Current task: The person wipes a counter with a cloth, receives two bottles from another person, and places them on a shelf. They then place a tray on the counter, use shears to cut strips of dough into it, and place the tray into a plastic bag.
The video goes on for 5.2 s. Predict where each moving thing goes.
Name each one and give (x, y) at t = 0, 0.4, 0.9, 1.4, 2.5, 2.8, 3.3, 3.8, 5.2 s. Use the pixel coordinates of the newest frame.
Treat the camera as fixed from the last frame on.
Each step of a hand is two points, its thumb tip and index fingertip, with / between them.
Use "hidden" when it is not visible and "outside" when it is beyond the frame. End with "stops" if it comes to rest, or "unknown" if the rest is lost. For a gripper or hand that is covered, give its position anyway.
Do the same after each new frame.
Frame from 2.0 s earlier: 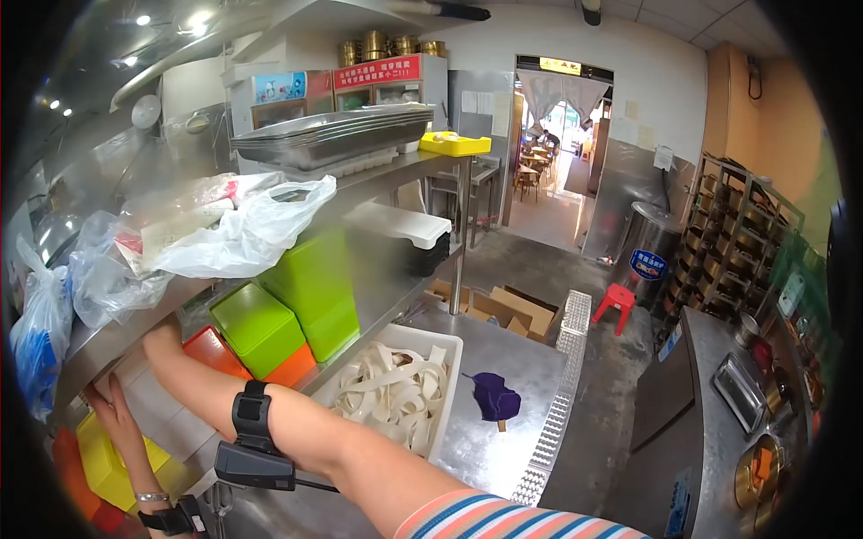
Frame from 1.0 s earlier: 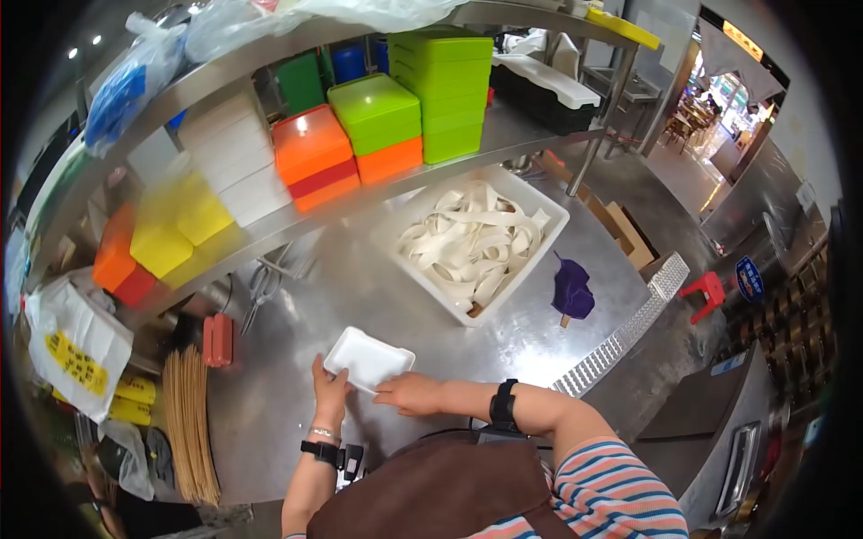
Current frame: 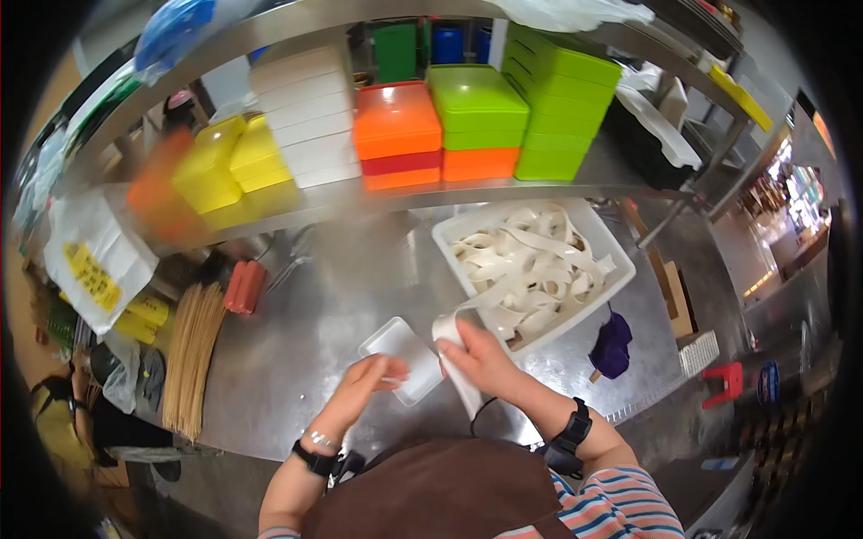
long white dough strip: (458, 344) (538, 251) hidden hidden (431, 406) (399, 344) (314, 387) (292, 367) (295, 362)
left hand: (387, 361)/(401, 365) (407, 360)/(410, 350) outside unknown
right hand: (448, 342)/(447, 339) (536, 270)/(536, 258) (505, 314)/(503, 306) (492, 316)/(504, 302) (571, 399)/(570, 393) (572, 324)/(571, 325) (459, 373)/(469, 369) (401, 378)/(409, 370) (429, 376)/(425, 361)

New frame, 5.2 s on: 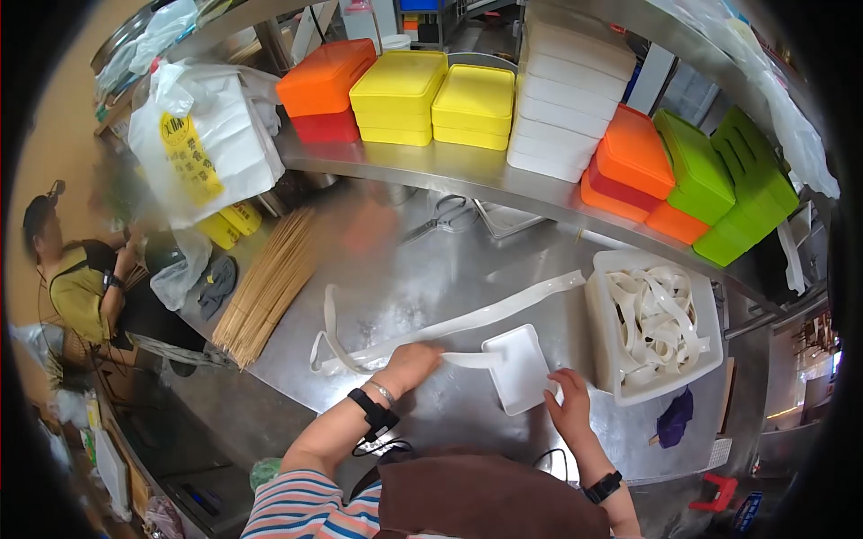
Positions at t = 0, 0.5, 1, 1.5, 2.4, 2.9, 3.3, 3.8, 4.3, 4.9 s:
long white dough strip: (418, 337) (492, 352) stops
metal kitchen shears: (442, 217) (442, 217) (442, 217) (549, 443) outside (588, 486) (567, 430) (591, 436) (614, 475) (667, 366)
purple cloth: (674, 418) (674, 418) (674, 418) (674, 418) (674, 418) (674, 418) (674, 418) (666, 407) (651, 446) (676, 433)
left hand: (444, 359)/(441, 354) (431, 228)/(425, 222) (421, 232)/(430, 215) (558, 445)/(581, 451) outside (594, 523)/(602, 514) (588, 461)/(586, 458) (640, 456)/(627, 455) (661, 468)/(651, 471) (667, 470)/(671, 459)
right hand: (546, 395)/(549, 380) (547, 412)/(551, 402) (543, 439)/(550, 430) (560, 482)/(587, 464) outside (572, 534)/(617, 523) (621, 493)/(634, 480) (661, 436)/(675, 414) (681, 459)/(681, 441) (707, 471)/(722, 451)

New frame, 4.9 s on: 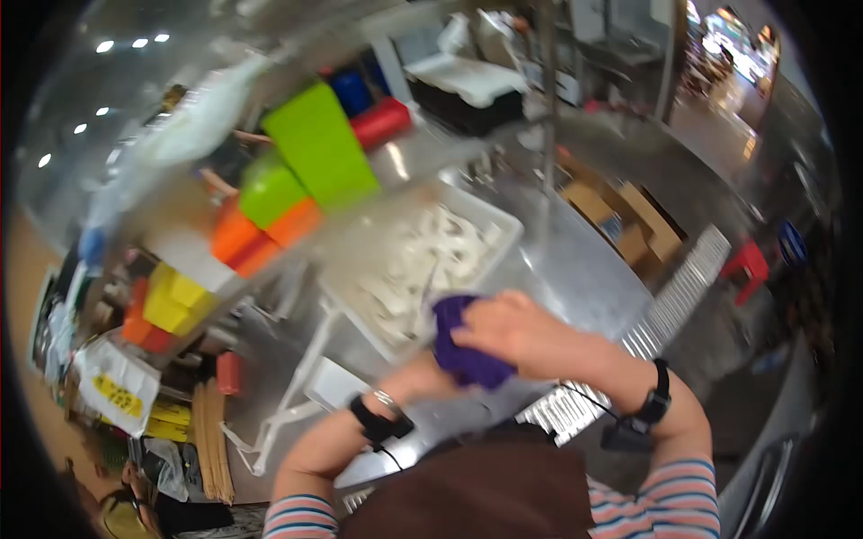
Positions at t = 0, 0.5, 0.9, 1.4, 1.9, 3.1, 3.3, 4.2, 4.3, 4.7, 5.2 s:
long white dough strip: (289, 396) (289, 396) (289, 396) (289, 396) (289, 396) (276, 399) (282, 405) (264, 409) (266, 408) (262, 409) (274, 402)
metal kitchen shears: (429, 296) (465, 433) (422, 388) (402, 356) (441, 371) (365, 449) (366, 441) (371, 374) (369, 381) (354, 391) (356, 430)
purple cloth: (468, 344) (503, 381) (530, 303) (536, 312) stops
left hand: (479, 385)/(484, 369) (481, 407)/(485, 395) (429, 403)/(418, 407) (425, 342)/(433, 345) (460, 374)/(452, 347) (291, 415)/(286, 404) (292, 420)/(290, 412) (315, 425)/(320, 431) (320, 422)/(324, 429) (306, 431)/(311, 437) (308, 429)/(310, 437)
right hand: (500, 359)/(460, 336) (506, 382)/(495, 372) (550, 305)/(543, 283) (465, 377)/(436, 355) (471, 397)/(451, 369) (370, 461)/(382, 445) (372, 458)/(386, 442) (358, 392)/(371, 377) (353, 401)/(368, 387) (325, 412)/(339, 401) (334, 433)/(352, 433)

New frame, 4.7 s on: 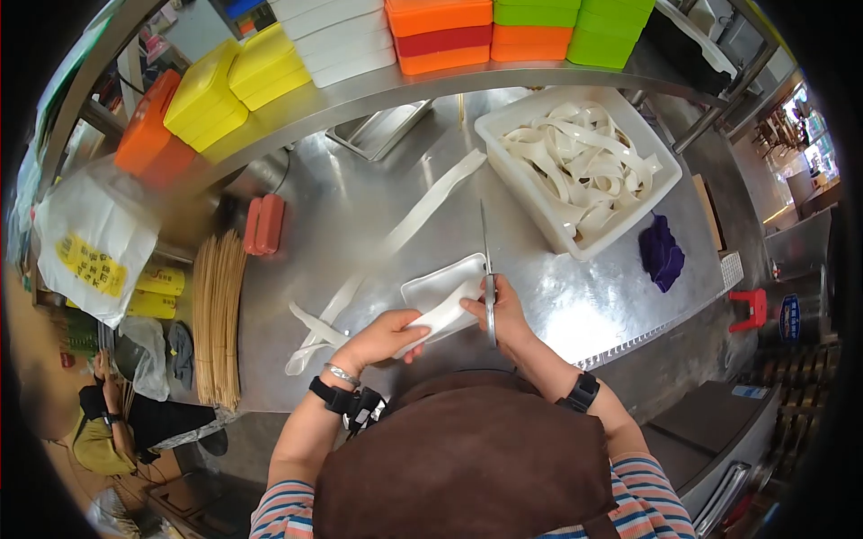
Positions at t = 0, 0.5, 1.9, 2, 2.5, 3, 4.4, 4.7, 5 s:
long white dough strip: (351, 288) (357, 277) (368, 271) (372, 266) (372, 264) (371, 264) (374, 260) stops
metal kitchen shears: (488, 279) (512, 336) (488, 284) (497, 271) (463, 369) (451, 358) (458, 365) (453, 361) (467, 303)
left hand: (430, 330)/(428, 337) (407, 322)/(405, 333) (413, 337)/(414, 343) (394, 331)/(393, 338) (414, 316)/(408, 329) (419, 317)/(414, 330) (416, 323)/(418, 334) (410, 322)/(412, 334) (437, 337)/(449, 313)
right hand: (460, 303)/(477, 289) (495, 340)/(497, 338) (462, 311)/(482, 288) (476, 293)/(494, 275) (457, 379)/(461, 387) (440, 368)/(444, 371) (451, 373)/(454, 383) (444, 374)/(449, 377) (438, 335)/(452, 313)

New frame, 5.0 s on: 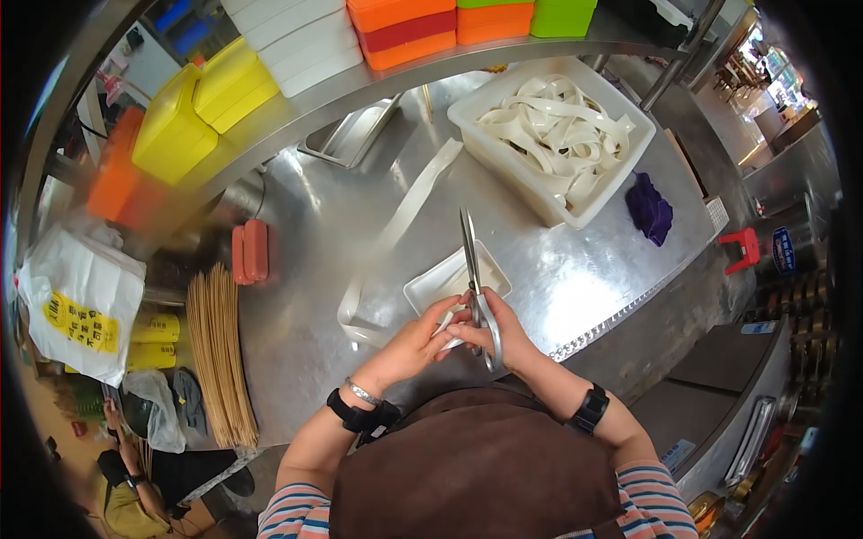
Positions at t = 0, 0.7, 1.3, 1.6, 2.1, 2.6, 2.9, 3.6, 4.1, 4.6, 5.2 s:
long white dough strip: (376, 259) (373, 256) (366, 263) (384, 277) (392, 293) (391, 300) (393, 310) (410, 333) (403, 330) (403, 342) (404, 338)
metal kitchen shears: (476, 290) (478, 274) (492, 250) (513, 243) (529, 278) (469, 344) (462, 343) (499, 270) (525, 284) (485, 361) (486, 355)
left hand: (452, 330)/(459, 303) (457, 316)/(463, 285) (394, 326)/(404, 325) (374, 335)/(371, 337) (401, 318)/(404, 332) (395, 323)/(406, 337) (393, 328)/(405, 342) (383, 348)/(387, 355) (376, 341)/(382, 356) (389, 347)/(404, 362) (386, 351)/(401, 363)
right hand: (454, 328)/(462, 303) (452, 308)/(461, 285) (462, 275)/(476, 254) (494, 265)/(507, 249) (515, 293)/(523, 280) (465, 353)/(470, 363) (453, 356)/(459, 360) (492, 293)/(503, 269) (519, 299)/(531, 285) (488, 373)/(481, 379) (478, 373)/(480, 364)

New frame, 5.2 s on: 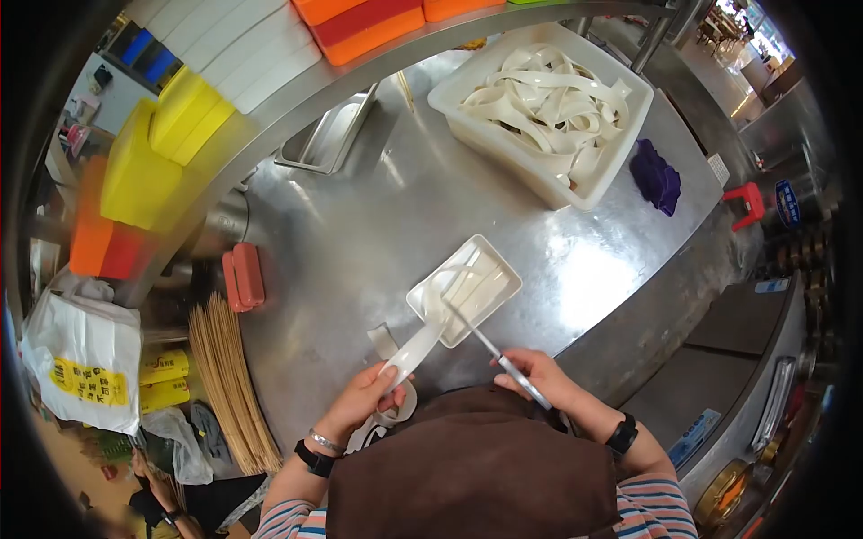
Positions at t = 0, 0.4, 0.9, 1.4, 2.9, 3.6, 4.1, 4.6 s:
long white dough strip: (413, 353) (431, 331) (347, 335) (396, 334) (409, 334) (441, 338) (430, 325) (424, 343)
metal kitchen shears: (502, 360) (518, 329) (416, 286) (448, 275) (468, 350) (486, 280) (520, 277) (481, 351)
small white dough scrap: (450, 274) (454, 270) (384, 268) (311, 266) stops
left hand: (395, 369)/(413, 379) (420, 334)/(434, 343) (338, 359)/(360, 360) (387, 349)/(407, 358) (401, 337)/(416, 346) (435, 346)/(450, 351) (416, 336)/(424, 344) (422, 338)/(430, 348)
right hand: (495, 381)/(496, 369) (515, 359)/(516, 339) (437, 301)/(430, 280) (426, 322)/(442, 295) (459, 358)/(473, 375) (459, 319)/(472, 295) (507, 294)/(520, 280) (479, 361)/(491, 378)

